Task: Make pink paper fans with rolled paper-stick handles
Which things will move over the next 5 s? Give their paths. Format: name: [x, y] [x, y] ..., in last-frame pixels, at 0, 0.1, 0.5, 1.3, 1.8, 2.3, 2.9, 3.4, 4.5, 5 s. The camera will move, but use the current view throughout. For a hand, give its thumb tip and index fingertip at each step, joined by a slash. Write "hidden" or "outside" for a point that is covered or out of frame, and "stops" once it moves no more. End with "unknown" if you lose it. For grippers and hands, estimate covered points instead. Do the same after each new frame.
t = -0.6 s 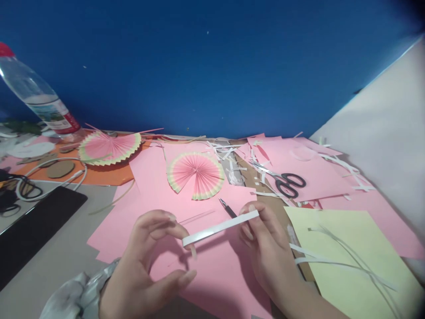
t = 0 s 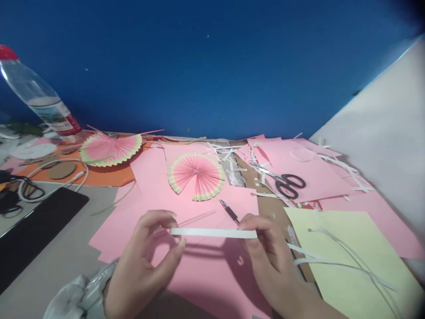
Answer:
white double-sided tape roll: [214, 233] [216, 235] [205, 236] [209, 278] [208, 266] [208, 266] [207, 270] [209, 262] [198, 262] [195, 281]
left hand: [176, 236]/[174, 219] [184, 243]/[185, 226] [186, 238]/[185, 249] [199, 245]/[200, 261] [199, 244]/[201, 262] [199, 247]/[203, 262] [198, 247]/[202, 261] [200, 250]/[201, 266] [171, 231]/[165, 268] [176, 307]/[181, 317]
right hand: [249, 229]/[241, 233] [248, 231]/[242, 234] [218, 253]/[216, 210] [236, 293]/[220, 230] [234, 250]/[217, 236] [238, 245]/[219, 240] [247, 267]/[233, 230] [239, 260]/[229, 247] [251, 258]/[231, 253] [243, 244]/[220, 230]

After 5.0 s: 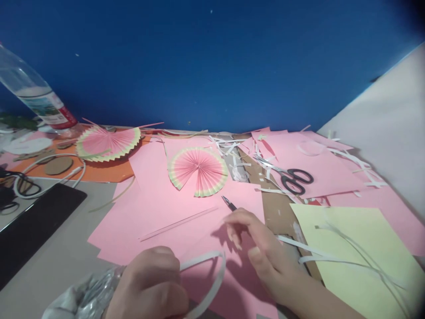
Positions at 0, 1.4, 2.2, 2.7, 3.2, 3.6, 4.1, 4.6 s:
white double-sided tape roll: [198, 282] [178, 226] [166, 213] [139, 201] [146, 202] [155, 204] stops
black-handled scissors: [287, 175] [287, 175] [287, 175] [287, 175] [287, 175] [281, 176] [259, 192] [226, 217]
left hand: [178, 312]/outside [193, 246]/[186, 245] [168, 226]/[181, 227] [145, 217]/[163, 211] [151, 226]/[167, 220] [160, 228]/[175, 219] [159, 226]/[177, 220] [159, 223]/[177, 227]
right hand: [250, 244]/[223, 228] [239, 229]/[232, 235] [233, 274]/[210, 260] [216, 265]/[198, 237] [309, 198]/[296, 189] [286, 178]/[298, 186] unknown

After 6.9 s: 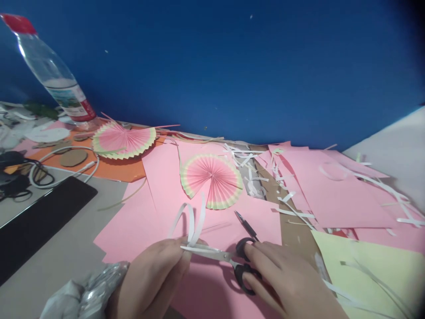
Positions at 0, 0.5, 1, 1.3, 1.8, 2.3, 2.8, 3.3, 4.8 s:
white double-sided tape roll: hidden hidden [184, 225] [184, 225] [185, 226] [185, 225] [185, 225] [186, 228] [143, 188]
black-handled scissors: [230, 258] [231, 259] [231, 260] [230, 261] [231, 262] [230, 265] [229, 264] [230, 265] [230, 274]
right hand: [244, 266]/[242, 263] [247, 264]/[243, 266] [247, 266]/[243, 267] [244, 271]/[243, 269] [245, 270]/[243, 273] [246, 276]/[242, 276] [245, 273]/[240, 273] [247, 277]/[241, 278] [250, 281]/[241, 270]

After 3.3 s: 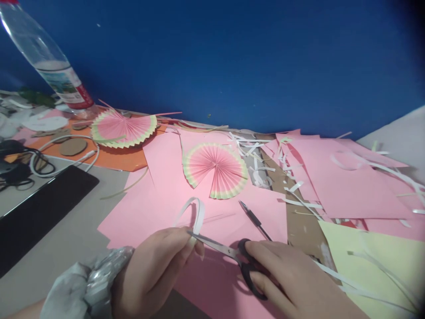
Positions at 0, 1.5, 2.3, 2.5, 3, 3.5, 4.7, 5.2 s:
white double-sided tape roll: [189, 218] [144, 177] stops
black-handled scissors: [234, 254] [233, 261] [230, 272] [225, 278] [224, 293] hidden [309, 211] [309, 211]
short white tape strip: hidden [192, 229] [184, 231] [181, 234] [179, 210] [189, 214] [208, 256] [222, 234]
left hand: [186, 244]/[195, 263] [160, 185]/[159, 171] [180, 201]/[175, 233] [176, 199]/[172, 229] [169, 188]/[174, 214] [173, 195]/[171, 225] [199, 254]/[198, 263] [196, 236]/[199, 234]
right hand: [251, 265]/[245, 267] [254, 270]/[246, 259] [256, 293]/[241, 270] [255, 301]/[241, 279] [247, 302]/[239, 279] unknown

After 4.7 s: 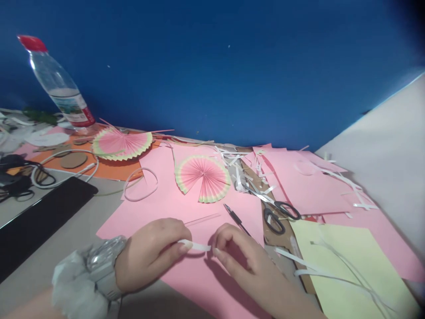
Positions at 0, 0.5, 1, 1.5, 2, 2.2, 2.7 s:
short white tape strip: [196, 246] [208, 228] [236, 214] [220, 241] [204, 258] [205, 252] [201, 278]
rolled pink paper stick: [189, 222] [189, 222] [188, 219] [195, 219] [207, 239] [208, 240] [204, 240]
left hand: [188, 244]/[188, 254] [186, 230]/[189, 230] [185, 224]/[174, 234] [184, 224]/[189, 228] [192, 241]/[194, 248] [194, 241]/[193, 250] [192, 236]/[195, 250]
right hand: [215, 248]/[217, 252] [233, 232]/[233, 244] [256, 229]/[253, 236] [249, 249]/[246, 262] [226, 253]/[221, 259] [230, 244]/[226, 251] [222, 270]/[221, 278]

